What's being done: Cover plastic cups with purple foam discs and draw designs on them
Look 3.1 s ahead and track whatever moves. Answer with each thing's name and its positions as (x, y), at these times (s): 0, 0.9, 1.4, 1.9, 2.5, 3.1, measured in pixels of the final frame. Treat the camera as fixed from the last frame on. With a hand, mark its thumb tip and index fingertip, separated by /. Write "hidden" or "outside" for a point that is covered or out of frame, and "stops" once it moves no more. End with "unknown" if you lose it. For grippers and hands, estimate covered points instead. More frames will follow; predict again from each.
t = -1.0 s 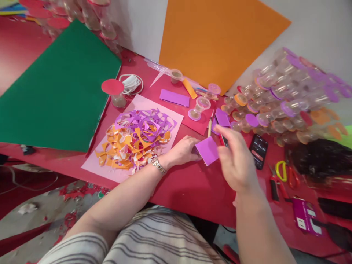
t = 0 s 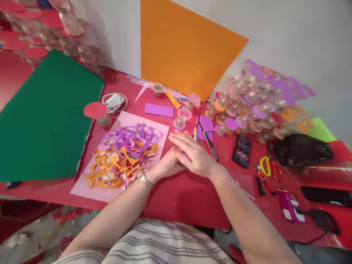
left hand: (187, 162)/(191, 155) (179, 162)/(185, 157) (181, 155)/(182, 153) (182, 155)/(183, 152) (177, 155)/(181, 152) (179, 155)/(184, 150)
right hand: (178, 152)/(169, 137) (171, 172)/(179, 141) (173, 173)/(181, 144) (179, 172)/(188, 142) (173, 169)/(183, 144) (169, 170)/(180, 142)

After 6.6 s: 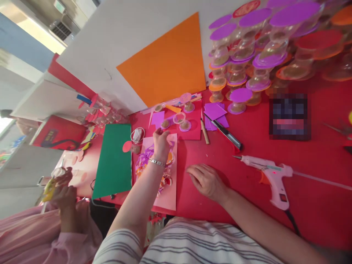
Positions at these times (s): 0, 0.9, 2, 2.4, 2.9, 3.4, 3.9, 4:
clear plastic cup hourglass with open top: (181, 120) (188, 152) (196, 159) stops
red and black stapler: (225, 133) (225, 133) (225, 133) (225, 129) (219, 123) (190, 133) (191, 128) (192, 131)
right hand: (192, 173)/(185, 175) (194, 185)/(192, 193) (244, 140)/(246, 136) (235, 138)/(235, 135) (227, 135)/(230, 130) (193, 140)/(192, 141) (187, 141)/(193, 136) (186, 143)/(194, 136)

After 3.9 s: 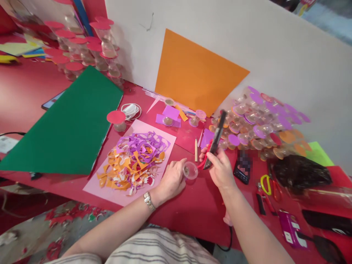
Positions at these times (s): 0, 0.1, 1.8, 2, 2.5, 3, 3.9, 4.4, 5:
red and black stapler: (213, 144) (212, 147) (204, 143) (204, 145) (206, 142) (213, 140) (217, 148) (207, 146) (180, 133)
left hand: (179, 180)/(188, 161) (179, 180)/(188, 161) (180, 180)/(189, 161) (180, 179)/(189, 161) (179, 180)/(188, 162) (180, 179)/(188, 162) (180, 180)/(189, 162) (180, 181)/(189, 163) (182, 180)/(191, 173)
right hand: (205, 153)/(207, 150) (204, 154)/(207, 150) (199, 144)/(199, 145) (197, 146)/(198, 144) (201, 144)/(200, 141) (207, 143)/(207, 141) (212, 154)/(212, 150) (202, 153)/(203, 147) (195, 138)/(194, 134)

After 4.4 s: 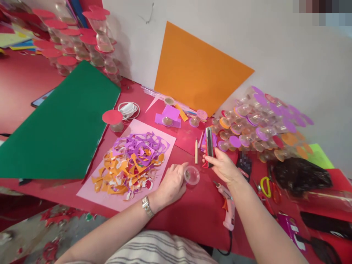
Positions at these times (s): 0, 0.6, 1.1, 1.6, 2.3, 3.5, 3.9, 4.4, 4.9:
red and black stapler: (208, 148) (181, 135) stops
pink hot glue gun: (228, 204) (228, 204) (228, 204) (228, 204) (228, 204) (254, 207) (271, 206) (243, 211) (238, 212)
left hand: (180, 184)/(189, 165) (182, 183)/(191, 175) (184, 184)/(192, 177) (185, 184)/(191, 175) (187, 187)/(192, 176) (189, 178)/(190, 169) (191, 182)/(193, 168) (192, 180)/(191, 173) (195, 182)/(191, 176)
right hand: (203, 156)/(204, 149) (196, 139)/(195, 135) (204, 145)/(207, 140) unknown

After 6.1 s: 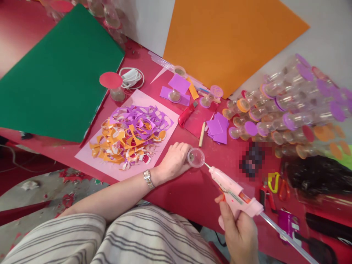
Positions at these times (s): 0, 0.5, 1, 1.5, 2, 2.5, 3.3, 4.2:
left hand: (194, 164)/(191, 156) (193, 164)/(190, 156) (193, 164)/(189, 157) (192, 163)/(189, 157) (189, 163)/(190, 158) (188, 163)/(190, 157) (188, 165)/(192, 158) (185, 165)/(192, 156)
right hand: (221, 202)/(215, 201) (219, 200)/(216, 200) (219, 196)/(216, 197) (219, 203)/(218, 201) (217, 195)/(215, 199) (218, 202)/(218, 205) (216, 197)/(214, 201) unknown

